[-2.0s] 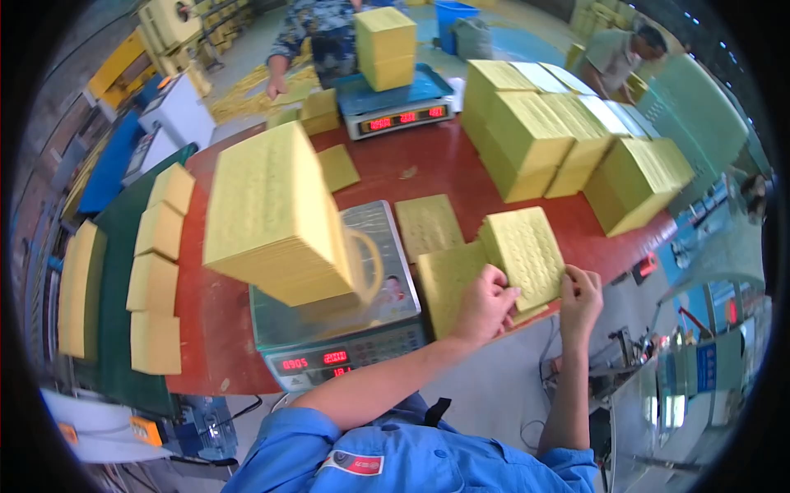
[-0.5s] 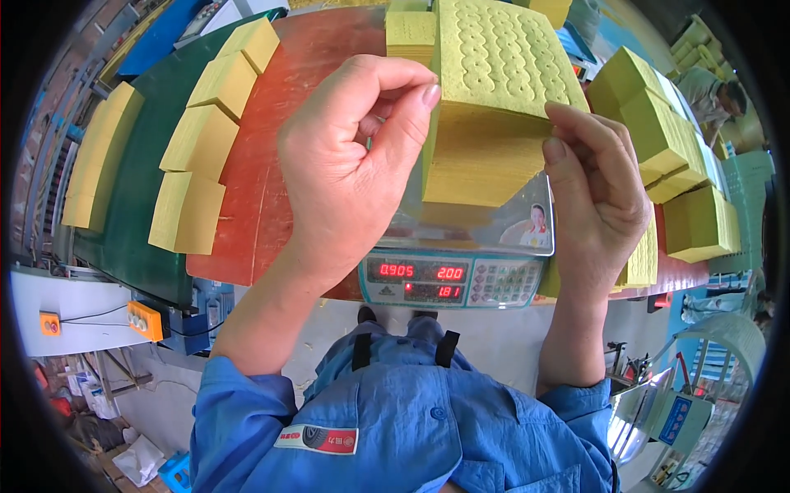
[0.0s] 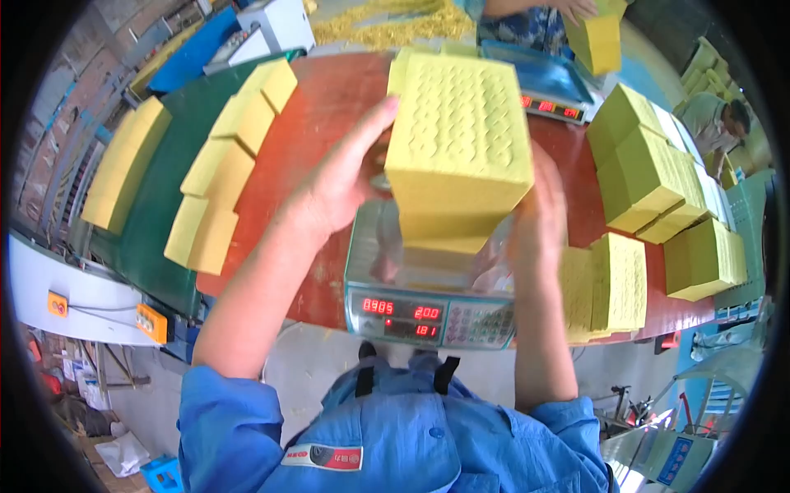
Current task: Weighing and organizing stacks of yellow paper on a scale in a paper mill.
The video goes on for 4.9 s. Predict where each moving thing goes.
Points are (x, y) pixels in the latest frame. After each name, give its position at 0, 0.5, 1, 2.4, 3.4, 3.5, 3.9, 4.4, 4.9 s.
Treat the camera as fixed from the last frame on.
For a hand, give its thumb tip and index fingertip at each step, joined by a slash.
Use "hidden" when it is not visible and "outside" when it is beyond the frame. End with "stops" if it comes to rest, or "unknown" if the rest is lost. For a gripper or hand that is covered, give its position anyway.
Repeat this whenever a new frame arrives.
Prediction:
tall yellow paper stack: (457, 154) (436, 206) (461, 219) (664, 255) (687, 269) stops
left hand: (400, 97)/(426, 112) (377, 166)/(421, 174) (428, 184)/(445, 187) (686, 258)/(675, 252) (694, 302)/(686, 262) (674, 306)/(665, 263) (411, 394)/(365, 358) (185, 280)/(169, 265) (207, 250)/(213, 245)
right hand: (537, 167)/(525, 151) (487, 231)/(483, 209) (486, 305)/(470, 292) (661, 306)/(654, 298) (707, 326)/(706, 295) (698, 322)/(691, 287) (568, 331)/(538, 283) (239, 264)/(241, 239) (237, 255)/(251, 240)

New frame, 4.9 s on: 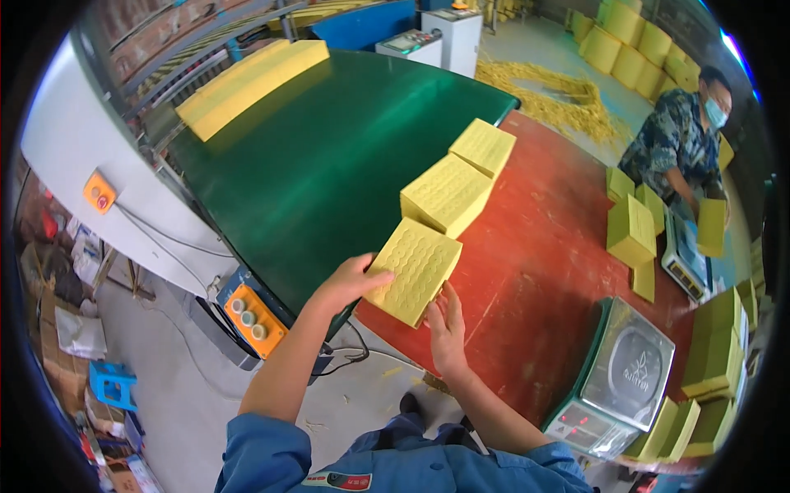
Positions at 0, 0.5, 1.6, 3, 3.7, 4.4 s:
yellow paper block: (413, 271) (475, 392) (690, 383) (652, 382) stops
left hand: (392, 279)/(388, 271) (454, 401)/(448, 372) (650, 384)/(664, 358) (481, 412)/(487, 401) (479, 418)/(485, 408) (484, 423)/(490, 413)
right hand: (433, 306)/(442, 289) (485, 423)/(490, 408) (693, 409)/(687, 385) (584, 405)/(587, 392) (531, 429)/(529, 420) (525, 435)/(524, 427)

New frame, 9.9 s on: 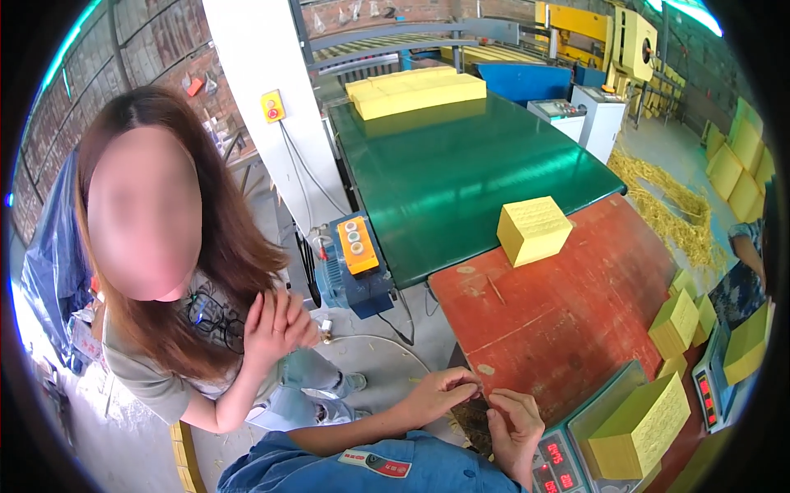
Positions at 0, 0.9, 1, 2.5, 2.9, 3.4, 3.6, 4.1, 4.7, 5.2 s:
yellow paper block: (533, 230) (533, 230) (533, 230) (533, 230) (533, 230) (535, 236) (540, 255) (515, 382) (500, 384) (503, 390)
left hand: (474, 388)/(481, 388) (489, 404)/(495, 403) unknown
right hand: (491, 415)/(494, 400) (513, 430)/(519, 418) (515, 431)/(521, 418) (522, 428)/(531, 415) (530, 306)/(537, 288) (541, 245)/(567, 239) (548, 267)/(570, 255) (516, 405)/(548, 385) (504, 410)/(538, 392) (512, 416)/(541, 394)

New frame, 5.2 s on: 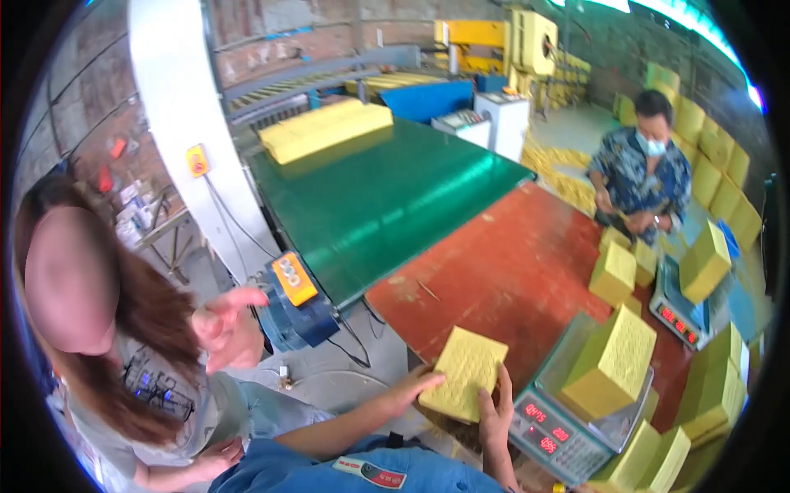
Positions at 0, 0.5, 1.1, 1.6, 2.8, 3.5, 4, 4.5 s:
yellow paper block: (464, 373) (464, 373) (460, 369) (461, 370) (573, 342) (656, 327) (654, 329) (649, 329)
left hand: (444, 376)/(453, 369) (446, 370)/(456, 365) (443, 364)/(454, 361) (437, 370)/(450, 371) (524, 345)/(539, 339) (647, 305)/(634, 313) (645, 295)/(635, 314) (597, 335)/(606, 329)
right hand: (481, 393)/(501, 367) (486, 384)/(500, 357) (483, 378)/(496, 350) (479, 383)/(494, 357) (589, 397)/(599, 374) (660, 365)/(648, 355) (655, 369)/(647, 359) (653, 373)/(643, 358)

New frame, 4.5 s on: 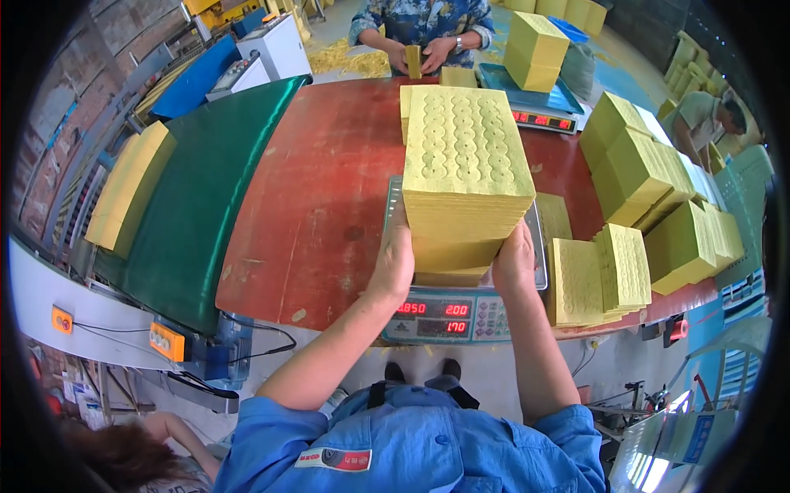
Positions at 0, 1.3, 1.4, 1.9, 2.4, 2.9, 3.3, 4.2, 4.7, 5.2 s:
thin bunch of embossed yellow sheets: hidden hidden hidden hidden hidden hidden (467, 132) (468, 188) (529, 268) (625, 266)
left hand: (402, 205)/(422, 187) (383, 292)/(398, 282) (384, 294)/(400, 285) (390, 263)/(401, 250) (451, 199)/(457, 163) (455, 195)/(460, 167) (457, 190)/(464, 173) (403, 249)/(387, 218) (476, 307)/(478, 292) (605, 274)/(601, 280)
right hand: (520, 199)/(499, 185) (524, 308)/(518, 280) (523, 309)/(518, 282) (526, 309)/(519, 281) (525, 304)/(517, 278) (517, 293)/(507, 266) (527, 263)/(518, 226) (523, 260)/(528, 209) (559, 330)/(575, 296) (645, 292)/(646, 278)

